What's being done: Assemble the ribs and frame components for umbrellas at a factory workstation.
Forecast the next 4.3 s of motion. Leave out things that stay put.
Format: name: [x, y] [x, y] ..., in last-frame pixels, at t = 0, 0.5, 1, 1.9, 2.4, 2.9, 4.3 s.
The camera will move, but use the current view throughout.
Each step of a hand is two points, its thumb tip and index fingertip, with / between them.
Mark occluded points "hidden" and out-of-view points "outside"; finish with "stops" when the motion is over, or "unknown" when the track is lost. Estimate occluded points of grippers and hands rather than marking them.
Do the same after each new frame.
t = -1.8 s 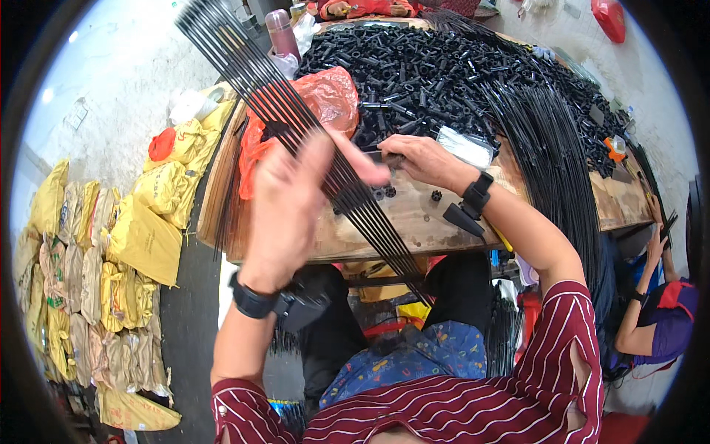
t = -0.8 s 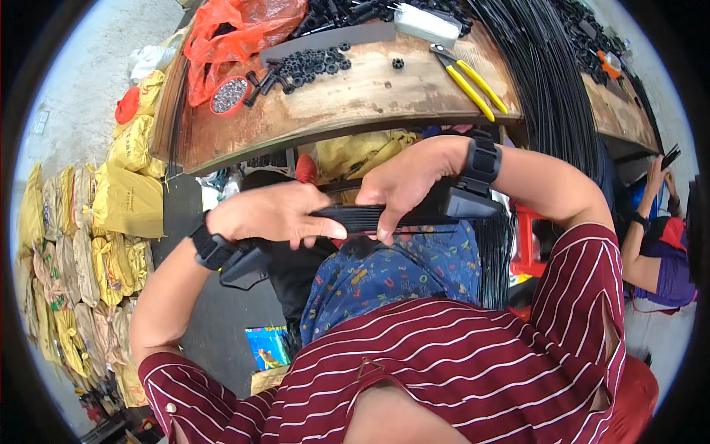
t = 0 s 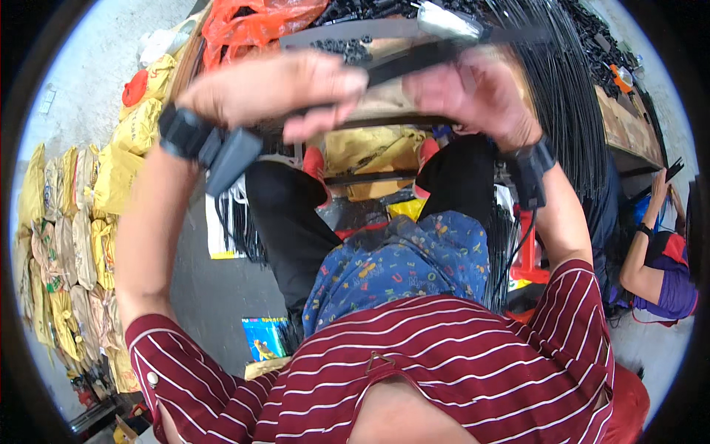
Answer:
bundle of black umbrella ribs: [383, 70] [383, 78] [366, 128] [401, 154] [408, 155] [406, 147] [413, 154]
left hand: [365, 86]/[337, 117] [396, 46]/[402, 76] [371, 140]/[389, 151] outside [379, 14]/[371, 7] outside [359, 85]/[362, 75]
right hand: [462, 43]/[412, 60] [409, 42]/[394, 37] [347, 95]/[344, 105] [389, 100]/[376, 107] [392, 104]/[379, 114] [388, 107]/[376, 116] [404, 102]/[391, 111]

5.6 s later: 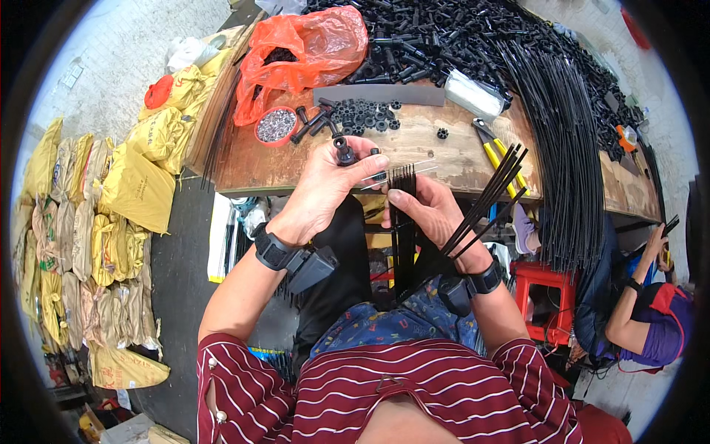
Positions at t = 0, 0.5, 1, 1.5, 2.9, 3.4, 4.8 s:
black plastic hub with flared tip: [344, 152] [356, 151] [359, 151] [363, 152] [346, 181] [348, 185] [344, 179]
slim black plastic runner sleeve: [376, 162] [377, 163] [376, 161] [378, 166] [389, 166] [394, 166] [384, 161]
left hand: [383, 159]/[377, 153] [387, 162]/[376, 153] [388, 158]/[375, 150] [393, 158]/[381, 152] [364, 177]/[379, 160] [377, 184]/[386, 162] [378, 177]/[381, 163]
right hand: [391, 192]/[385, 195] [392, 192]/[386, 194] [389, 193]/[384, 199] [390, 193]/[381, 194] [398, 190]/[389, 192] [403, 191]/[394, 192] [390, 192]/[386, 179]

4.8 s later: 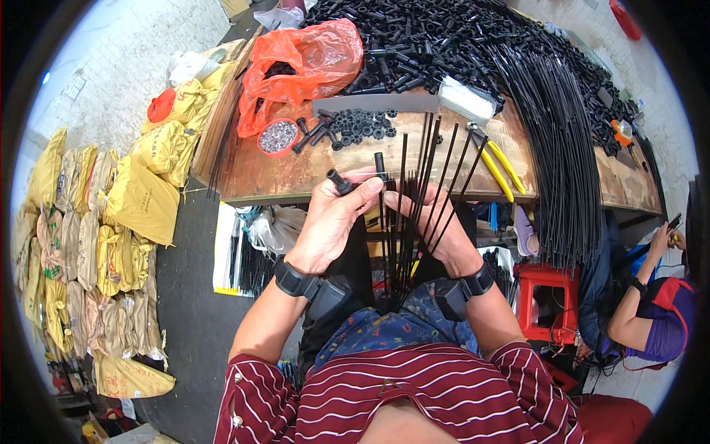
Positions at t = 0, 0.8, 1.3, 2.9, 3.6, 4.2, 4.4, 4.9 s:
bundle of black umbrella ribs: [402, 228] [390, 230] [386, 231] [392, 247] stops
black plastic hub with flared tip: [343, 185] [336, 186] [331, 187] [365, 158] [365, 162] [369, 170] stops
slim black plastic runner sleeve: [380, 168] [377, 173] [375, 178] [374, 207] [375, 208] [380, 213] stops
left hand: [375, 182]/[378, 169] [369, 186]/[374, 172] [355, 189]/[364, 176] [374, 160]/[374, 147] [370, 165]/[376, 142] [374, 178]/[382, 155] [375, 196]/[385, 170] [374, 204]/[380, 178]
right hand: [388, 197]/[383, 185] [385, 198]/[381, 193] [377, 209]/[376, 208] [385, 214]/[365, 204] [387, 213]/[366, 207] [392, 212]/[369, 204] [393, 211]/[371, 204] [390, 213]/[371, 210]

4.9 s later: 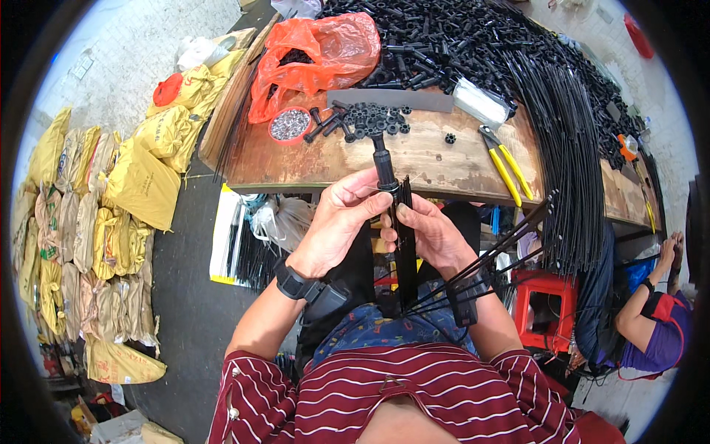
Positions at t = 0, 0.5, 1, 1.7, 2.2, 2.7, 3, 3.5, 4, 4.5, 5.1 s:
bundle of black umbrella ribs: [404, 244] [402, 244] [402, 244] [389, 219] [382, 213] [379, 208] [381, 205] [365, 197] [344, 177] [362, 177] [363, 191]
black plastic hub with flared tip: [383, 163] [379, 163] [381, 165] [394, 149] [391, 145] [385, 139] [386, 134] [363, 126] [341, 107] [363, 99] [366, 115]
left hand: [388, 199]/[395, 173] [393, 198]/[391, 170] [377, 186]/[388, 167] [409, 188]/[407, 161] [387, 161]/[399, 163] [384, 156]/[398, 156] [383, 149]/[398, 151] [359, 135]/[376, 142] [336, 115]/[357, 123] [356, 107]/[380, 116] [354, 129]/[368, 128]
right hand: [403, 208]/[384, 204] [396, 209]/[382, 211] [397, 207]/[380, 201] [394, 188]/[396, 164] [392, 185]/[391, 177] [389, 183]/[387, 185] [386, 176]/[386, 183] [371, 170]/[368, 174] [351, 154]/[347, 154] [368, 145]/[363, 148] [368, 163]/[365, 156]

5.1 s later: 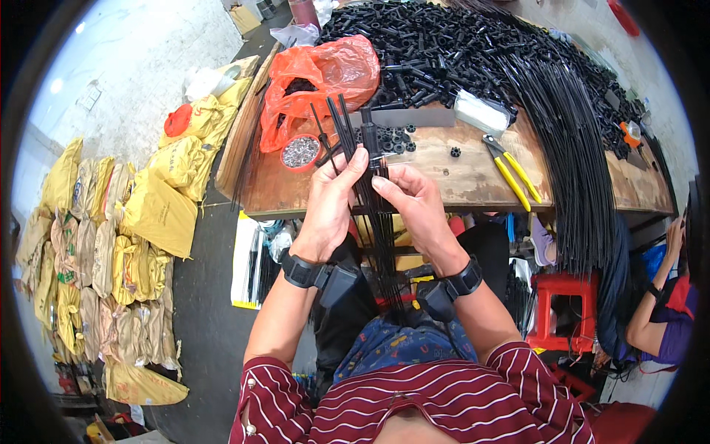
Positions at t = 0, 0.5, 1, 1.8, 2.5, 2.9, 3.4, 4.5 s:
bundle of black umbrella ribs: [373, 211] [369, 215] [368, 219] [372, 219] [377, 216] [370, 222] [361, 229] [373, 238]
black plastic hub with flared tip: [369, 138] [362, 142] [361, 147] [360, 150] [365, 153] [357, 156] [350, 162] [360, 151]
left hand: [359, 152]/[372, 150] [358, 159]/[372, 157] [354, 163]/[370, 162] [362, 165]/[376, 160] [364, 161]/[381, 162] [357, 168]/[373, 166] [341, 178]/[363, 174] [365, 172]/[372, 179]
right hand: [375, 183]/[373, 177] [375, 179]/[374, 185] [373, 188]/[373, 189] [376, 188]/[381, 190] [383, 184]/[385, 189] [370, 188]/[371, 191] [363, 194]/[358, 195] [385, 186]/[381, 192]

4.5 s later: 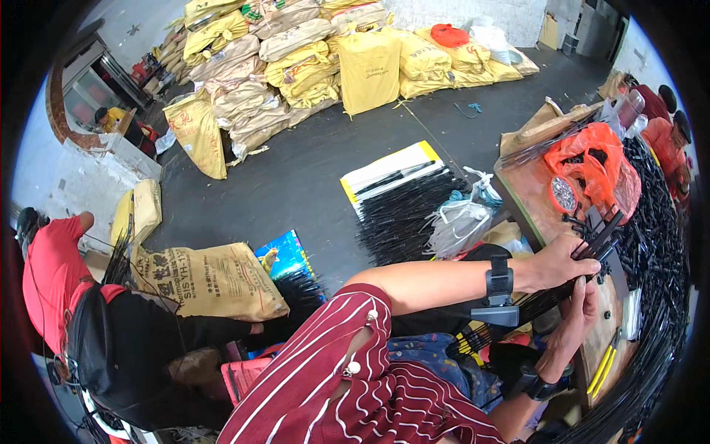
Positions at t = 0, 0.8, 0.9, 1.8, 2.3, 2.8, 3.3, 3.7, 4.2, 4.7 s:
bundle of black umbrella ribs: [544, 297] [542, 264] [543, 269] [550, 283] [551, 284] [556, 286] [561, 289] [563, 291] [563, 291] [567, 298]
black plastic hub with flared tip: [601, 253] [577, 231] [579, 223] [590, 243] [591, 244] [598, 247] [602, 250] [603, 256] [603, 254] [607, 263]
left hand: [596, 268]/[591, 274] [570, 238]/[574, 238] [569, 234]/[573, 239] [583, 253]/[585, 261] [585, 250]/[584, 264] [591, 256]/[592, 267] [595, 261]/[593, 269] [596, 263]/[595, 274] [598, 261]/[597, 273] [600, 274]/[599, 287]
right hand: [581, 283]/[574, 282] [557, 260]/[556, 255] [558, 258]/[556, 254] [566, 274]/[563, 272] [568, 275]/[564, 273] [574, 277]/[568, 270] [576, 280]/[568, 273] [574, 286]/[571, 283] [575, 282]/[574, 273] [582, 291]/[585, 279]

